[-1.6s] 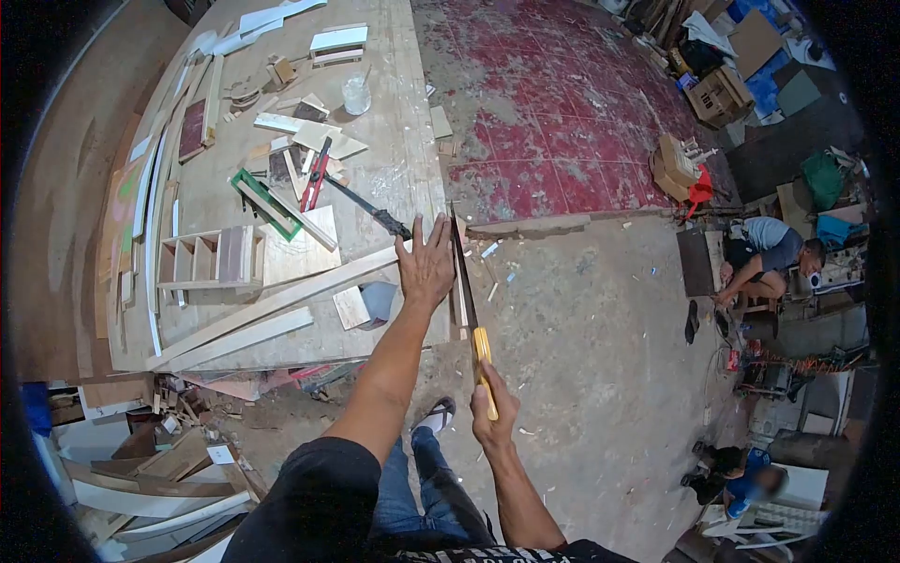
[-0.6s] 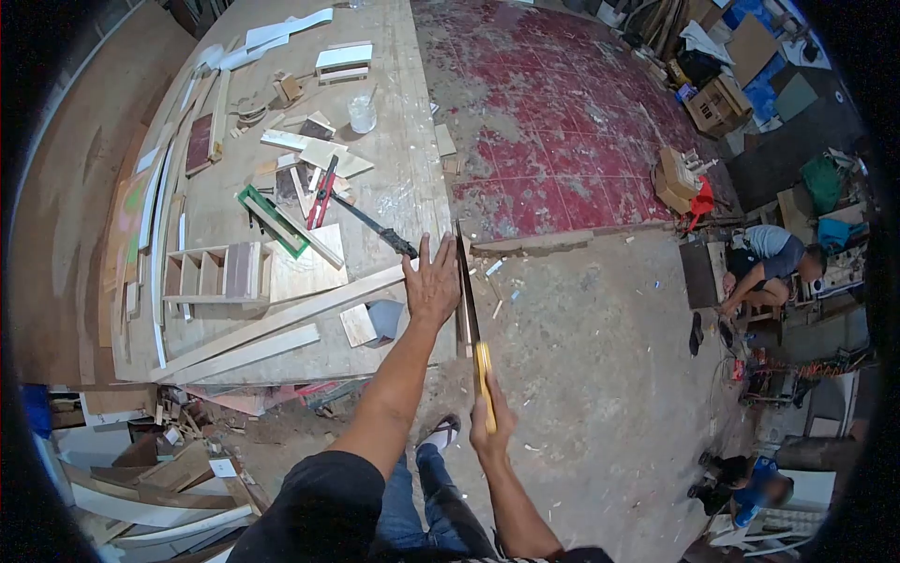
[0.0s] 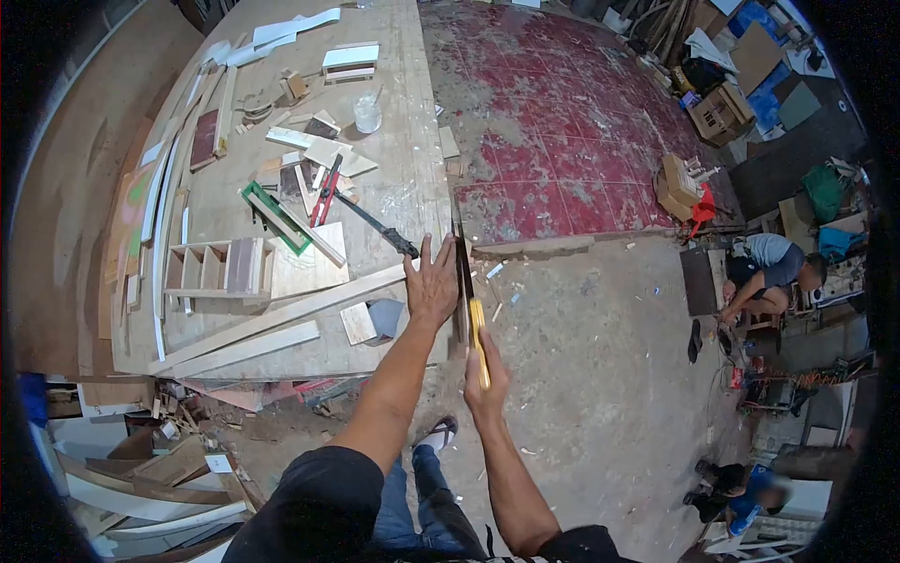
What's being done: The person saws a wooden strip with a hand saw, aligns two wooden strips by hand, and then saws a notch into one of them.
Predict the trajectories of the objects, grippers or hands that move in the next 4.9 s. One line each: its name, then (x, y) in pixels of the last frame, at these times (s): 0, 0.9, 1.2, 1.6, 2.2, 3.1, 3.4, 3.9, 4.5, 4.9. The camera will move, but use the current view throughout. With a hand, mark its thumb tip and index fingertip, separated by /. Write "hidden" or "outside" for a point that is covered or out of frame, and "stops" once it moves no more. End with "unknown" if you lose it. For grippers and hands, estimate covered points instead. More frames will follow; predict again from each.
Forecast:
hand saw with yellow handle: (472, 296) (474, 305) (473, 309) (472, 336) (474, 366) (473, 364) (471, 360) (471, 343) (471, 356) (469, 351)
right hand: (474, 362)/(483, 338) (473, 351)/(483, 327) (469, 356)/(482, 331) (471, 388)/(487, 361) (476, 423)/(486, 402) (470, 423)/(483, 401) (470, 416)/(481, 394) (469, 401)/(481, 378) (470, 410)/(482, 389) (466, 407)/(478, 385)

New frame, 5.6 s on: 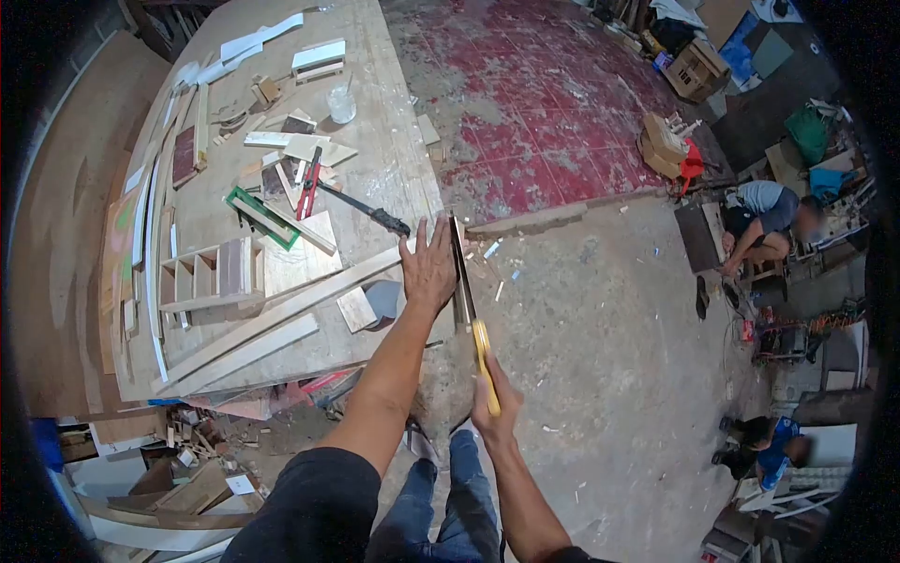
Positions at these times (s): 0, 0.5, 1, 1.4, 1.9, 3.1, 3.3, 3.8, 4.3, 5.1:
hand saw with yellow handle: (472, 312) (469, 284) (477, 329) (476, 324) (468, 281) (511, 415) (523, 375) (485, 313) (479, 316) (469, 271)
right hand: (479, 373)/(490, 347) (476, 345)/(486, 318) (479, 385)/(487, 363) (479, 386)/(487, 361) (471, 348)/(482, 321) (514, 502)/(532, 477) (528, 455)/(544, 428) (492, 382)/(507, 356) (489, 389)/(502, 363) (468, 321)/(481, 295)

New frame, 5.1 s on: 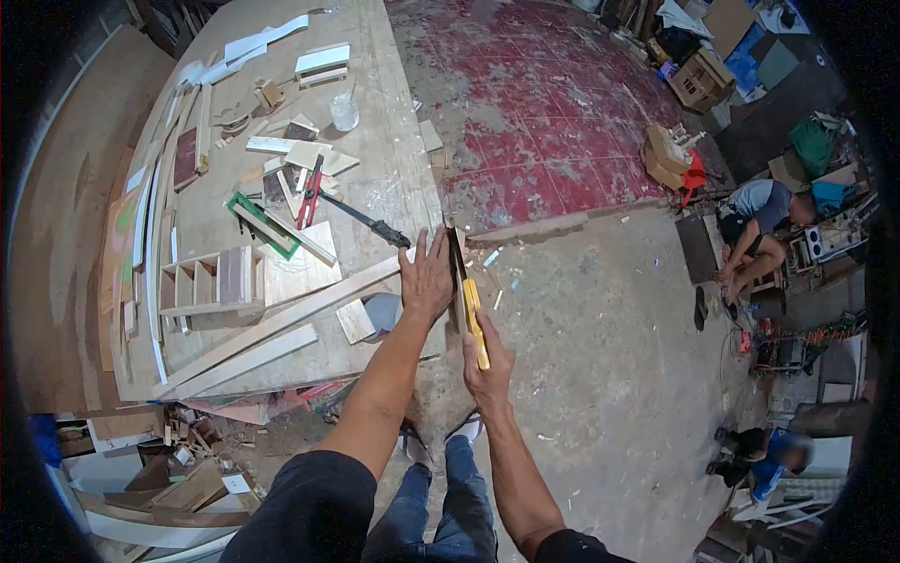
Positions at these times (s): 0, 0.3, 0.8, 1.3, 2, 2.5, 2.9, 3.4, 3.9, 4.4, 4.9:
hand saw with yellow handle: (468, 289) (465, 273) (470, 295) (475, 339) (471, 337) (468, 302) (472, 310) (534, 329) (471, 345) (473, 363) (488, 341)
short slotted wooden strip: (457, 284) (454, 287) (458, 285) (461, 288) (460, 288) (457, 290) (458, 262) (508, 263) (451, 295) (460, 301) (463, 295)
left hand: (446, 265)/(443, 231) (445, 263)/(442, 230) (447, 261)/(443, 230) (449, 260)/(443, 230) (449, 262)/(444, 231) (447, 262)/(443, 231) (445, 258)/(442, 227) (432, 254)/(430, 232) (410, 284)/(407, 274) (446, 284)/(445, 251) (451, 284)/(448, 245)
right hand: (465, 338)/(479, 313) (471, 331)/(483, 304) (472, 354)/(482, 330) (477, 396)/(489, 373) (473, 386)/(484, 363) (469, 363)/(481, 338) (477, 375)/(488, 354) (540, 404)/(550, 383) (479, 418)/(492, 395) (470, 431)/(486, 408) (492, 415)/(511, 378)

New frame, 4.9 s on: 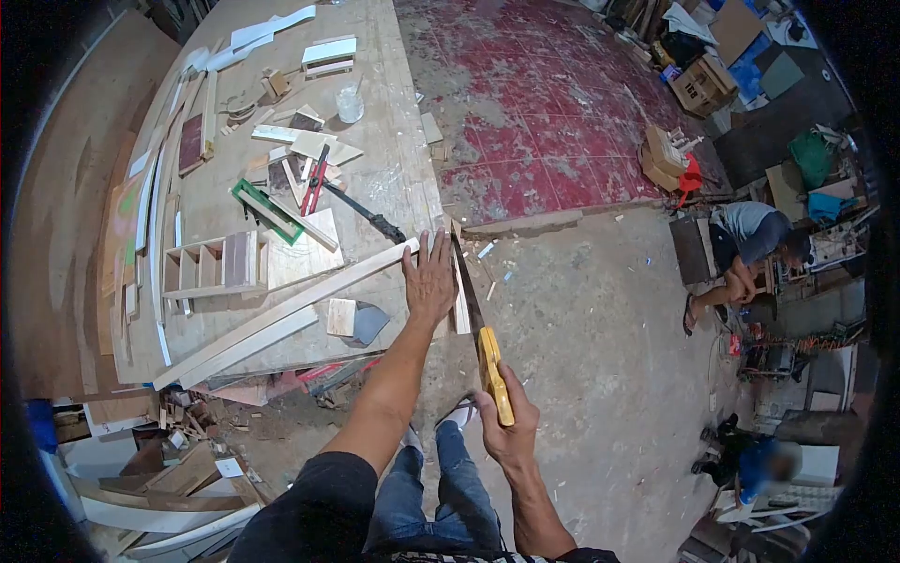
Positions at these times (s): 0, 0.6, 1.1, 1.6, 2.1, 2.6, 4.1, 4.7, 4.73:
hand saw with yellow handle: (481, 327) (478, 277) (478, 285) (481, 286) (478, 272) (476, 269) (479, 278) (462, 231) (459, 225)
left hand: (447, 273)/(446, 236) (450, 270)/(446, 233) (451, 270)/(445, 233) (449, 269)/(446, 238) (447, 267)/(439, 226) (444, 262)/(439, 223) (443, 257)/(439, 226) stops
right hand: (482, 395)/(501, 362) (482, 333)/(498, 304) (481, 339)/(495, 310) (484, 338)/(498, 310) (483, 322)/(495, 292) (478, 328)/(492, 297) (480, 327)/(494, 301) (472, 268)/(480, 250) (467, 262)/(474, 246)

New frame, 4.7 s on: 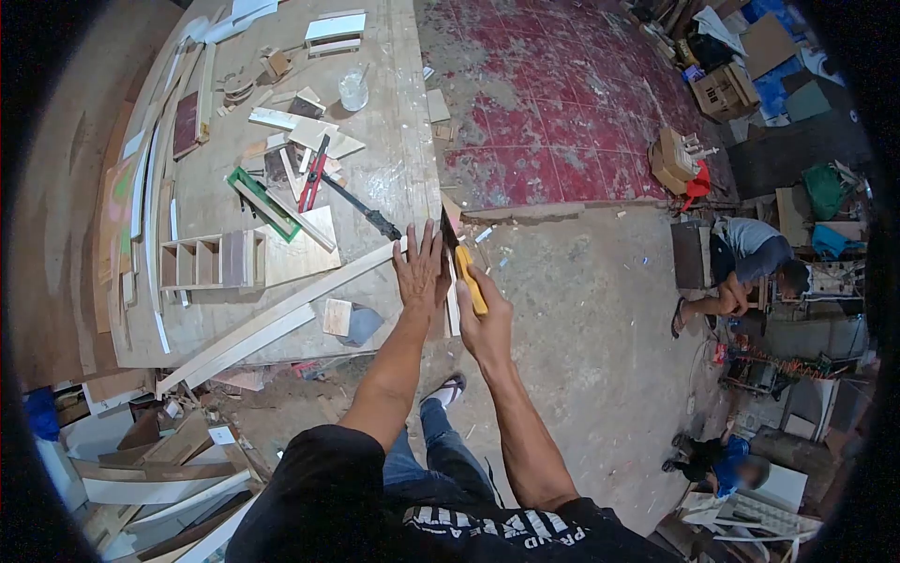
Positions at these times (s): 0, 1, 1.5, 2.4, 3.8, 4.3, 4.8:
hand saw with yellow handle: (458, 253) (472, 270) (471, 272) (458, 301) (553, 365) (495, 299) (438, 250)
short slotted wooden strip: (450, 284) (452, 283) (450, 287) (445, 288) (358, 355) (290, 364) (255, 342)
long pale wooden strip: (280, 308) (280, 308) (280, 308) (280, 308) (280, 308) (280, 308) (261, 296)
left hand: (436, 258)/(436, 229) (442, 256)/(438, 225) (441, 261)/(438, 234) (438, 263)/(436, 236) (369, 329)/(364, 322) (263, 331)/(273, 341) (237, 319)/(241, 329)
right hand: (463, 294)/(471, 274) (477, 309)/(487, 284) (475, 305)/(484, 289) (456, 369)/(468, 343) (555, 433)/(568, 407) (479, 365)/(483, 343) (443, 322)/(438, 304)

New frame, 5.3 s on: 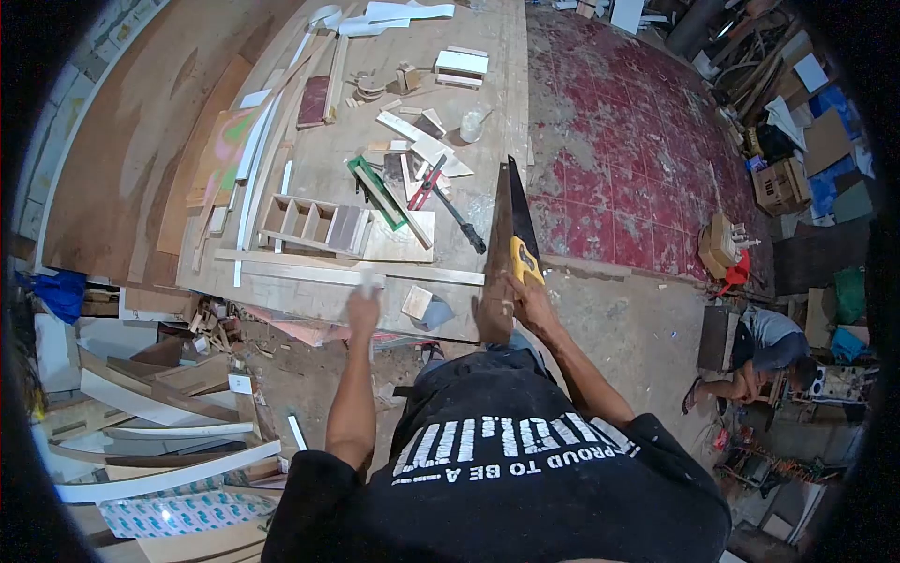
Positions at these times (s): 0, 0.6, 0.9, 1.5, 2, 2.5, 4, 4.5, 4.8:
hand saw with yellow handle: (522, 232) (507, 183) (499, 168) stops
short slotted wooden strip: (371, 303) (422, 305) (423, 306) (416, 306) (412, 313) (366, 340) (343, 373) (357, 286) (358, 267)
red and black bar clamp: (449, 207) (449, 207) (449, 207) (451, 213) (474, 242) (445, 269) (403, 256) stops
green miter box: (377, 193) (377, 193) (377, 193) (377, 193) (377, 193) (377, 193) (365, 198) (347, 205) (347, 205)
left hand: (362, 288)/(356, 296) (433, 279)/(424, 269) (412, 276)/(408, 268) (412, 269)/(409, 265) (394, 271)/(405, 275) (338, 312)/(351, 308) (311, 360)/(320, 350) (325, 278)/(329, 263) (329, 255)/(326, 239)
right hand: (519, 295)/(506, 271) (497, 241)/(492, 231) (474, 218)/(476, 211) (463, 250)/(469, 236) (506, 272)/(513, 271) (489, 301)/(491, 298) (388, 215)/(392, 212) (404, 321)/(392, 307) (411, 318)/(404, 292)

